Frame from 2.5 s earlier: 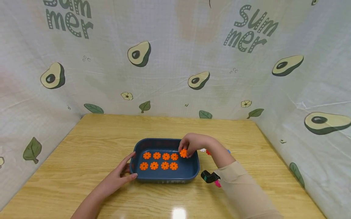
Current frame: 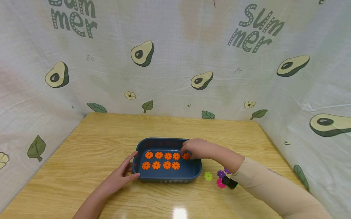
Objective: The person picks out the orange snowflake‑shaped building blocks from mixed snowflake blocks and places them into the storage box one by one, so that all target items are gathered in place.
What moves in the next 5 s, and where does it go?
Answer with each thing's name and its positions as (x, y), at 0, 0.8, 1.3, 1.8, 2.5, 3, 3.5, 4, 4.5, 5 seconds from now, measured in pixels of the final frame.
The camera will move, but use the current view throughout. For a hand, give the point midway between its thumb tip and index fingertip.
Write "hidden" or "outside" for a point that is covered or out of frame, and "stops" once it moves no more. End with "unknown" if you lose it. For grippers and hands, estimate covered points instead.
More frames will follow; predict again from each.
right hand: (187, 160) (209, 161) (225, 170) (236, 175) (240, 177) (239, 178) (240, 177) (241, 178) (242, 179) (244, 178)

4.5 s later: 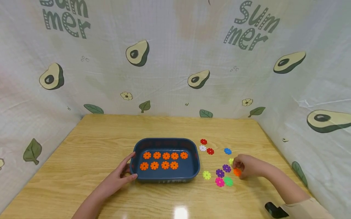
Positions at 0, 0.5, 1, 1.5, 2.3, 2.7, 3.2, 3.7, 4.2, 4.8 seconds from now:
orange snowflake block: (237, 172) (238, 172) (238, 171) (236, 169) (221, 159) (211, 155) (195, 153) (186, 156) (185, 159) (184, 163)
right hand: (241, 177) (242, 177) (243, 175) (240, 172) (223, 165) (213, 158) (196, 154) (188, 156) (186, 160) (185, 166)

